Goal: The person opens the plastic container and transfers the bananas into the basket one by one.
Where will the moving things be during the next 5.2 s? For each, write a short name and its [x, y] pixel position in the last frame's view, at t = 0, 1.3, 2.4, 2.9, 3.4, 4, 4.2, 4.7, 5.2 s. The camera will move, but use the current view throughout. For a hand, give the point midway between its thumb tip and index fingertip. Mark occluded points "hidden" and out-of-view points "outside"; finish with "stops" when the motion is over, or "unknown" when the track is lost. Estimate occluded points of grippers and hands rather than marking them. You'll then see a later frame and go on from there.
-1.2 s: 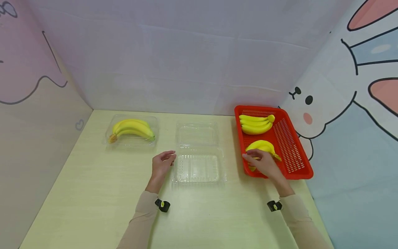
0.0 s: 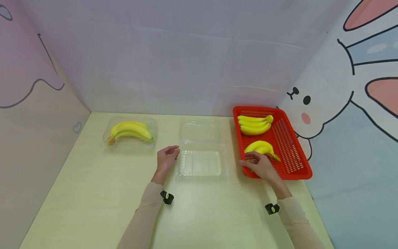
left hand: [178, 149] [180, 143] [160, 144] [152, 147] [143, 147] [132, 148] [129, 148] [127, 148] [128, 151]

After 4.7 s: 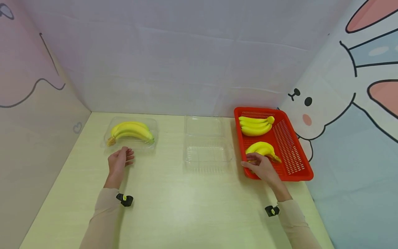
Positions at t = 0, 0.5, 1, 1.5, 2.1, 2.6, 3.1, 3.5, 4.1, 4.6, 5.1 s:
clear plastic clamshell container: [131, 134] [132, 137] [132, 140] [133, 145] [134, 151] [136, 156] [137, 160] [137, 165] [139, 173] stops
yellow banana bunch: [131, 130] [132, 133] [133, 136] [134, 140] [134, 146] [135, 151] [137, 156] [137, 160] [139, 167] stops
left hand: [128, 148] [129, 152] [130, 156] [131, 161] [132, 168] [133, 175] [134, 181] [136, 187] [138, 195] [138, 195] [131, 196]

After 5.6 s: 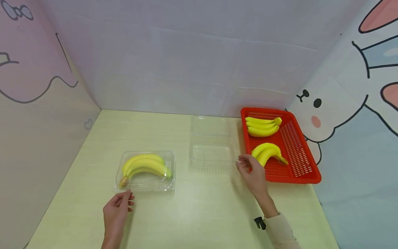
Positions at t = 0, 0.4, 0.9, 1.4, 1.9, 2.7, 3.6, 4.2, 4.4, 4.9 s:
left hand: [129, 192] [123, 191] [118, 189] [112, 187] [108, 184] [111, 182] [115, 185] [114, 188] [115, 187] [116, 184]
right hand: [236, 161] [224, 164] [213, 168] [201, 172] [191, 174] [175, 181] [170, 186] stops

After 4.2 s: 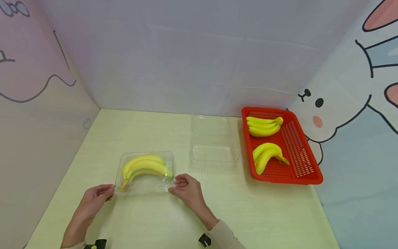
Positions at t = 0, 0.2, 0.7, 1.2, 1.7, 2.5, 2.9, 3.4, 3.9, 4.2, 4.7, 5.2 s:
clear plastic clamshell container: [146, 172] [146, 171] [146, 171] [145, 171] [145, 171] [145, 170] [145, 170] [146, 169] [146, 167] [146, 165] [146, 163] [147, 162]
left hand: [113, 188] [114, 187] [115, 184] [113, 178] [113, 173] [119, 169] stops
right hand: [171, 185] [171, 183] [171, 186] [170, 188] [170, 187] [169, 180] [169, 170] [168, 156] [168, 144] [168, 139] [170, 131] [170, 131]

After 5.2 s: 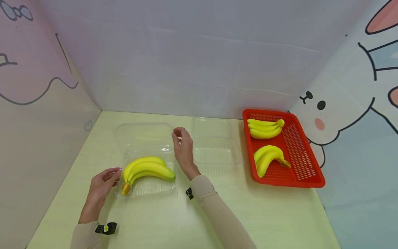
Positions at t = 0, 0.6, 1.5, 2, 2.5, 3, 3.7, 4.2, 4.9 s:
right hand: [171, 132] [171, 134] [173, 137] [173, 140] [170, 140] [160, 142] [146, 154] [137, 164] [128, 179]

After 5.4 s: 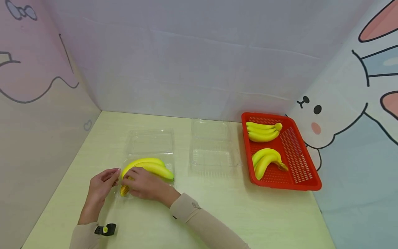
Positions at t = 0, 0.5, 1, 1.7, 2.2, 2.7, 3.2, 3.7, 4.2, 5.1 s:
yellow banana bunch: [146, 168] [147, 168] [147, 168] [147, 167] [145, 166] [142, 166] [145, 167] [153, 166] [161, 163] [177, 159]
right hand: [124, 186] [120, 187] [119, 187] [123, 179] [129, 173] [132, 170] [139, 164] [151, 161] [165, 159] [192, 153]

